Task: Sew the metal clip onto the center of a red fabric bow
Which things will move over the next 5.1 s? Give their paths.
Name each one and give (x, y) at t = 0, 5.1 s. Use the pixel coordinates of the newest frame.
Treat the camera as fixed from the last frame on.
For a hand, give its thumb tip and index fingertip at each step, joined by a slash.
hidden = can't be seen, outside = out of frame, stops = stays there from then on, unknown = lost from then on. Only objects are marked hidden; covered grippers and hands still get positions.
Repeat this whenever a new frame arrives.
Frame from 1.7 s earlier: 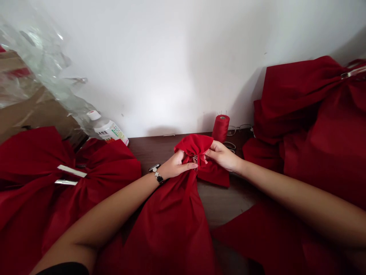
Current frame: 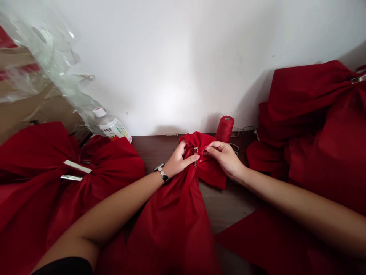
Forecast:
sewing needle with red thread: (204, 150) (218, 141)
right hand: (204, 149)/(204, 151) (228, 151)/(219, 146)

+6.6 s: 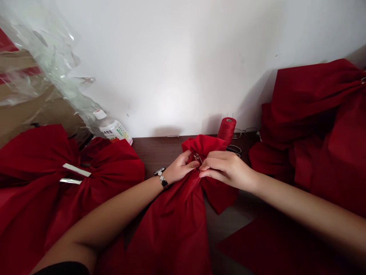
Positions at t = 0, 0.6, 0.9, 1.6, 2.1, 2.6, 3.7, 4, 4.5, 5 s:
left hand: (201, 162)/(205, 156) (202, 164)/(202, 159) (204, 166)/(202, 155) (201, 161)/(200, 157) (200, 162)/(200, 158) (201, 163)/(200, 158) (200, 160)/(197, 153) (201, 162)/(198, 155) (200, 163)/(197, 155) (201, 165)/(200, 159)
right hand: (201, 177)/(203, 174) (199, 175)/(202, 172) (199, 173)/(204, 170) (205, 164)/(207, 165) (204, 165)/(206, 167) (204, 166)/(206, 167) (204, 163)/(206, 164) (203, 162)/(205, 163) (204, 164)/(206, 164) (204, 165)/(206, 165)

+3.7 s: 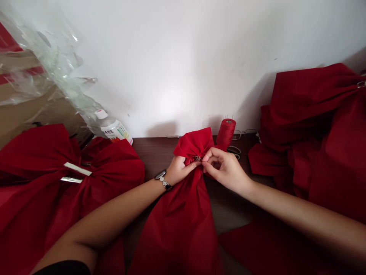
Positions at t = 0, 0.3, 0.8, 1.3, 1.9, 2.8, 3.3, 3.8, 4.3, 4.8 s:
left hand: (200, 160)/(197, 154) (201, 162)/(198, 156) (200, 164)/(197, 155) (201, 165)/(200, 160) (201, 166)/(201, 161) (204, 171)/(206, 160) (203, 174)/(209, 167) (203, 175)/(209, 171) stops
right hand: (204, 164)/(206, 164) (203, 162)/(205, 163) (204, 164)/(206, 164) (204, 165)/(206, 165) (205, 167)/(206, 167) (208, 156)/(207, 155) (211, 162)/(216, 163) (209, 167)/(207, 165) (208, 163)/(213, 164) (214, 164)/(225, 165)

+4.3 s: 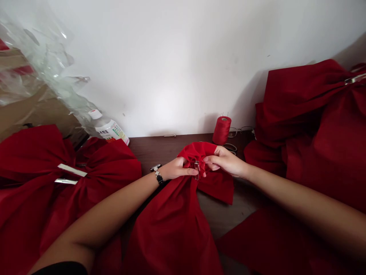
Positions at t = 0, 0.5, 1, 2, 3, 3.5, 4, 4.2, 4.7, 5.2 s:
red fabric bow with metal clip: (185, 196) (185, 196) (185, 202) (187, 194) (185, 187) (185, 190) (184, 189) (184, 188) (185, 191) (183, 195)
left hand: (199, 173)/(205, 167) (200, 174)/(207, 168) (201, 185)/(209, 182) (203, 162)/(208, 161) (201, 153)/(199, 154) (201, 153)/(203, 151) (200, 154)/(204, 150) (199, 152)/(203, 150) (201, 159)/(204, 153) (202, 166)/(200, 162)
right hand: (203, 161)/(208, 162) (209, 162)/(220, 163) (210, 167)/(216, 180) (203, 150)/(211, 153) (201, 146)/(210, 147) (202, 147)/(210, 148) (201, 146)/(210, 150) (201, 147)/(211, 150) (202, 152)/(210, 152) (203, 157)/(210, 154)

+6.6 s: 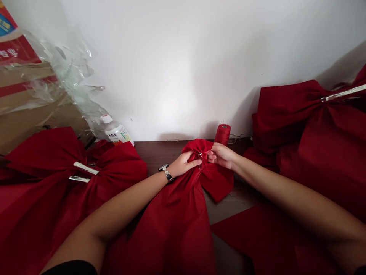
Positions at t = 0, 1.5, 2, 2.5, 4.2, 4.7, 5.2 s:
red fabric bow with metal clip: (188, 192) (187, 190) (188, 195) (197, 199) (181, 186) (179, 188) (180, 189)
sewing needle with red thread: (208, 155) hidden hidden (226, 139) hidden hidden hidden
left hand: (202, 160)/(199, 158) (201, 160)/(200, 157) (203, 165)/(204, 166) (206, 167)/(208, 170) (192, 156)/(196, 153) (192, 159)/(196, 163) (195, 158)/(197, 159)

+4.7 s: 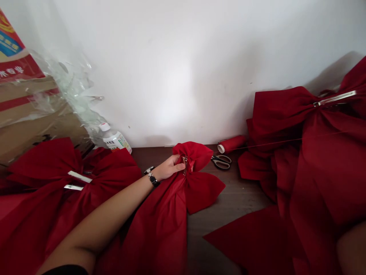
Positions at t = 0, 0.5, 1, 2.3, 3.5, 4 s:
red fabric bow with metal clip: (174, 195) (175, 197) (182, 197) (183, 201) (179, 193) (173, 186)
sewing needle with red thread: hidden hidden (214, 140) (195, 162) hidden hidden
left hand: (187, 166)/(192, 169) (190, 165)/(193, 165) (193, 163)/(195, 168) (192, 168)/(199, 168) (186, 159)/(189, 165) (180, 149)/(184, 151)

